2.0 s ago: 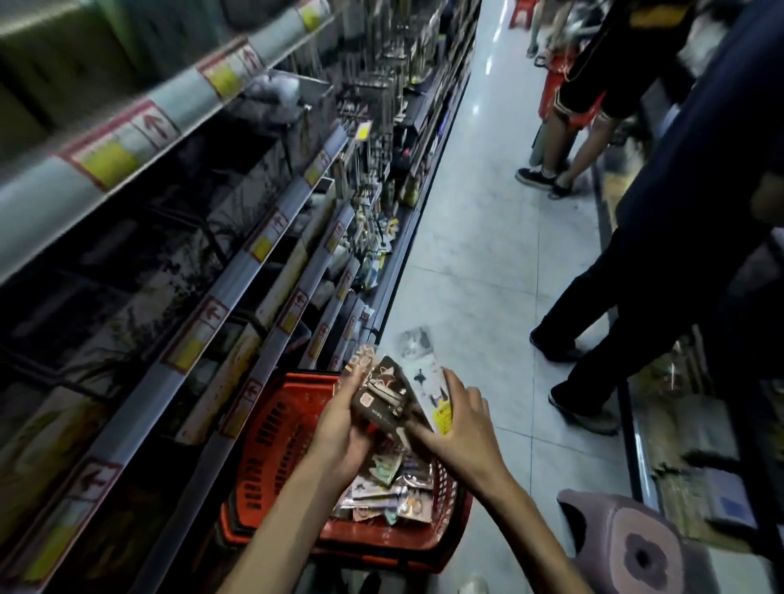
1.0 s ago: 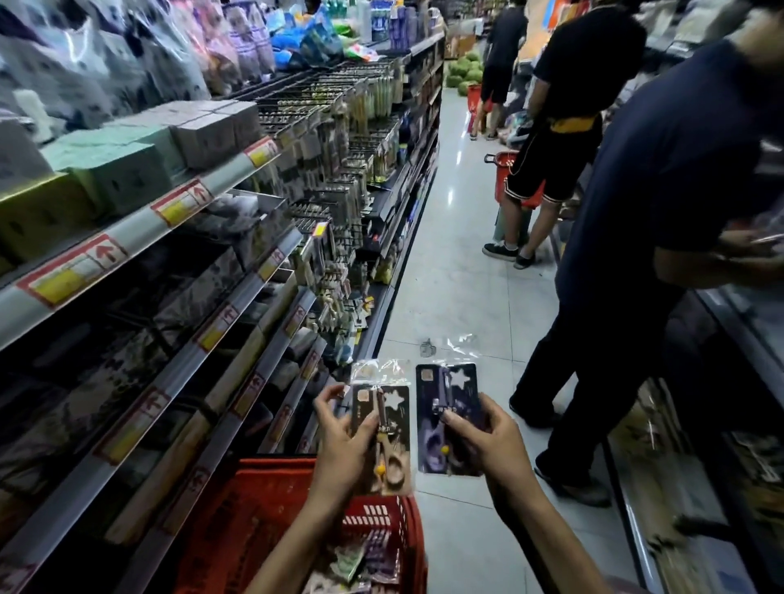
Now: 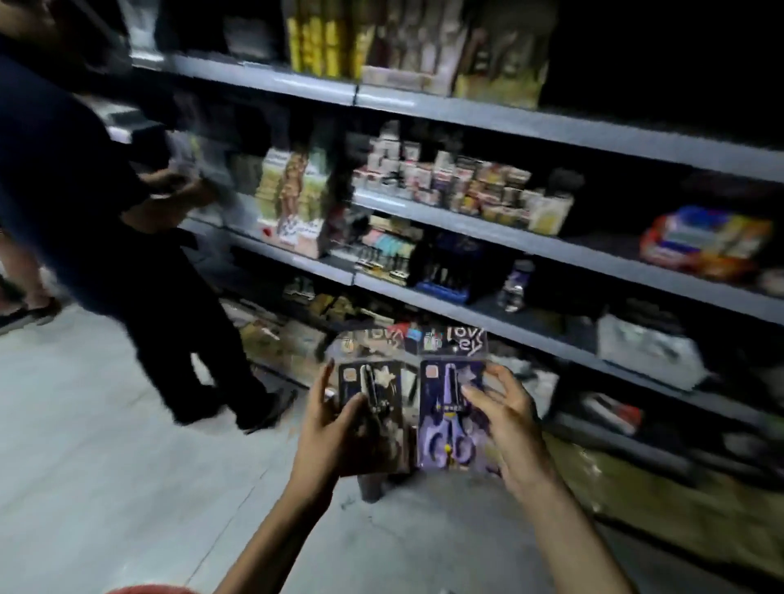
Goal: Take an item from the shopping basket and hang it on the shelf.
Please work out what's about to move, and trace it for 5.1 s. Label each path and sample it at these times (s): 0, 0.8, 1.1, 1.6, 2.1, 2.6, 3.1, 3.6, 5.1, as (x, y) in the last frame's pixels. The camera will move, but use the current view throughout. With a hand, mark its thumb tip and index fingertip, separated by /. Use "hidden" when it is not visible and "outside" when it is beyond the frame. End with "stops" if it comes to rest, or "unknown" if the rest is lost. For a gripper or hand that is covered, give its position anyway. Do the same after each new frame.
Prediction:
brown scissors pack: (371, 404) outside outside outside outside outside outside outside outside
purple scissors pack: (452, 402) outside outside outside outside outside outside outside outside
left hand: (359, 399)/(340, 362) outside outside outside outside outside outside outside outside
right hand: (459, 388)/(468, 369) outside outside outside outside outside outside outside outside

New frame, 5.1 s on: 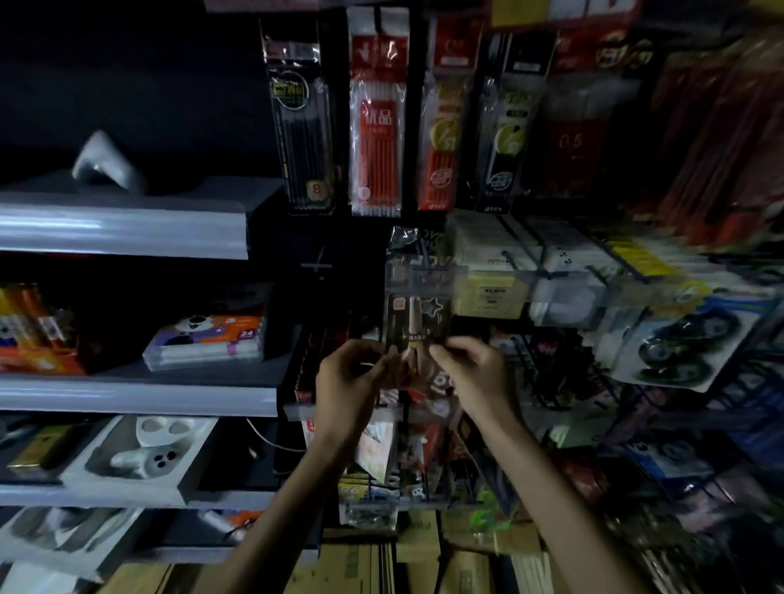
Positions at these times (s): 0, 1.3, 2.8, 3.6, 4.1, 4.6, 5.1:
brown scissors pack: (418, 326) (415, 301) (421, 288) (421, 288) (421, 288) hidden hidden
purple scissors pack: (451, 416) (445, 409) (450, 435) (467, 416) (442, 362) (432, 340) (426, 332)
clear plastic price tag holder: (420, 277) (420, 277) (420, 277) (420, 277) (432, 254) (432, 256) (427, 276)
left hand: (394, 355)/(392, 359) (388, 356)/(383, 326) (434, 431)/(446, 425) (400, 298)/(403, 289) (396, 269)/(411, 257) (389, 281)/(403, 258) (385, 306)/(398, 286)
right hand: (435, 346)/(440, 343) (429, 319)/(440, 350) (473, 341)/(454, 352) (474, 371)/(472, 366) (455, 319)/(455, 317) (443, 291)/(443, 295) (440, 296)/(439, 302)

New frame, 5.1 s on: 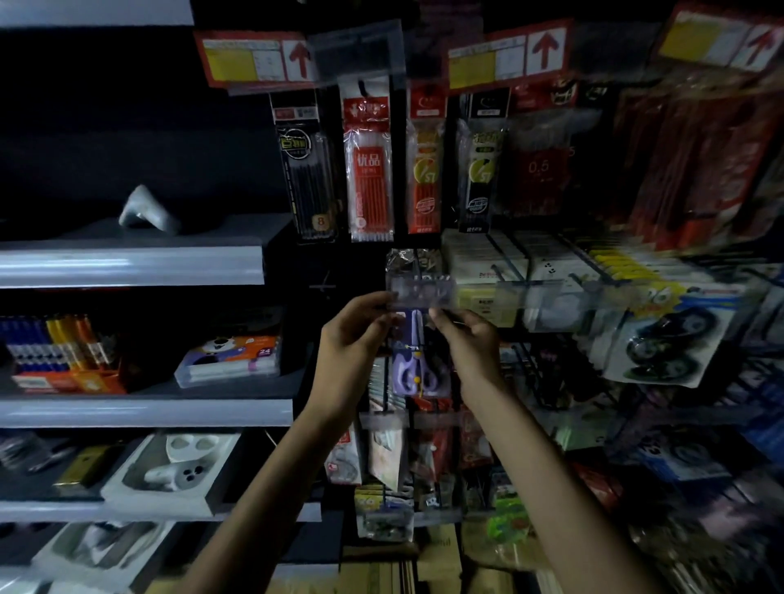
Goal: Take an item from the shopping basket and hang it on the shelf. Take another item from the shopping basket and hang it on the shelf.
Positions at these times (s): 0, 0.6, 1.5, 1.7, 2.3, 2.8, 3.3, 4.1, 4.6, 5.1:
purple scissors pack: (420, 340) (418, 340) (417, 334) (415, 323) (416, 315) (415, 305) (415, 304) hidden hidden hidden
left hand: (382, 319)/(393, 301) (398, 376)/(396, 367) (396, 389)/(390, 366) (396, 382)/(392, 354) (399, 364)/(392, 346) (399, 366)/(387, 343) (354, 484)/(362, 479) outside unknown
right hand: (434, 309)/(434, 315) (437, 316)/(437, 319) (436, 394)/(446, 360) (438, 378)/(442, 347) (432, 366)/(441, 338) (420, 363)/(443, 335) (411, 459)/(409, 453) outside unknown

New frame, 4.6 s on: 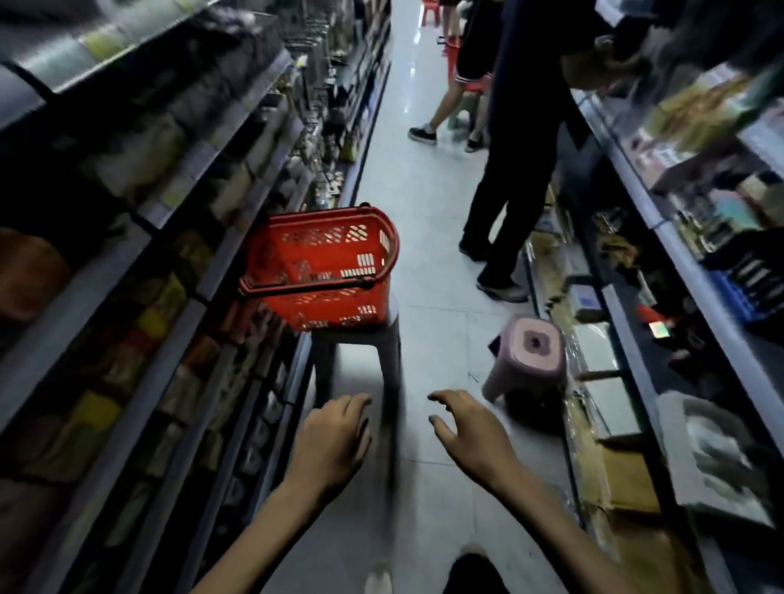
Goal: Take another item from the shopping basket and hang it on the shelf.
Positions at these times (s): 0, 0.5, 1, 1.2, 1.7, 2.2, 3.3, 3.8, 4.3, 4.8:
mint green scissors pack: hidden hidden hidden hidden hidden hidden (310, 262) (297, 189) (304, 182) (324, 168)
mint green scissors pack: hidden hidden hidden hidden hidden hidden (345, 243) (351, 176) (354, 161) (366, 158)
left hand: (365, 428)/(364, 408) (342, 318)/(332, 295) (337, 277)/(324, 275) (332, 268)/(326, 279) (314, 267)/(315, 275) (316, 287)/(313, 286) (311, 260)/(294, 256) (294, 199)/(304, 195) (299, 177)/(305, 186) (320, 168)/(319, 169)
right hand: (433, 419)/(429, 399) (382, 299)/(382, 280) (359, 270)/(370, 273) (357, 264)/(371, 273) (349, 276)/(354, 279) (342, 293)/(343, 273) (348, 249)/(346, 246) (346, 176)/(350, 177) (350, 161)/(349, 154) (370, 156)/(373, 150)

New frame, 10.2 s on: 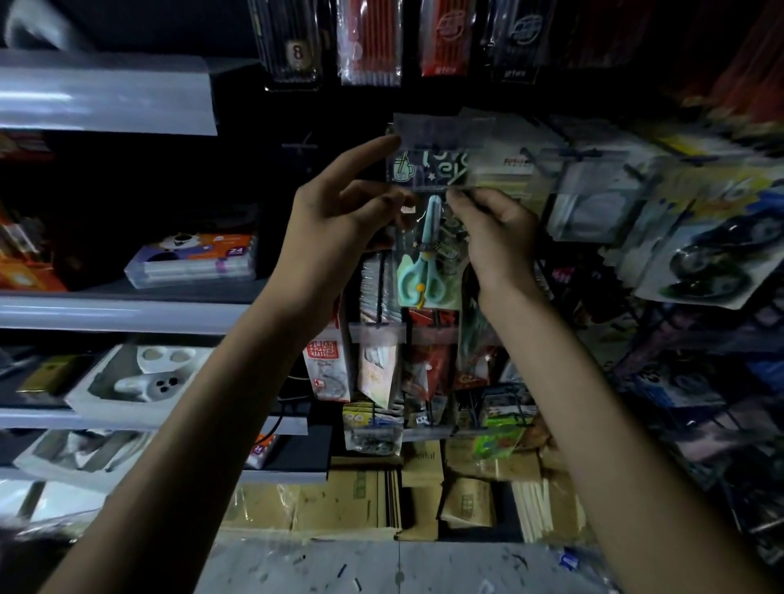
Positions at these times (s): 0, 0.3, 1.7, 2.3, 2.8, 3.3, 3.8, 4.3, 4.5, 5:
mint green scissors pack: (430, 233) (430, 232) (428, 222) (422, 210) (418, 208) (419, 202) (421, 195) stops
mint green scissors pack: (470, 306) (473, 312) (455, 349) (466, 344) (469, 338) (477, 332) (469, 331) (453, 359) (441, 357) (451, 306)
clear plastic price tag holder: (431, 132) (431, 169) (428, 174) stops
left hand: (392, 200)/(395, 146) (393, 224)/(395, 182) (403, 293)/(395, 263) (397, 274)/(392, 250) (397, 270)/(388, 250) (400, 267)/(388, 245) (433, 302)/(425, 277) (416, 344)/(439, 329) (396, 328)/(418, 318) (387, 219)/(383, 198)
right hand: (452, 193)/(450, 195) (451, 195)/(455, 204) (456, 285)/(463, 272) (445, 251)/(451, 247) (439, 254)/(445, 245) (436, 256)/(438, 246) (481, 259)/(475, 257) (487, 275)/(478, 259) (469, 294)/(455, 282) (468, 261)/(467, 257)

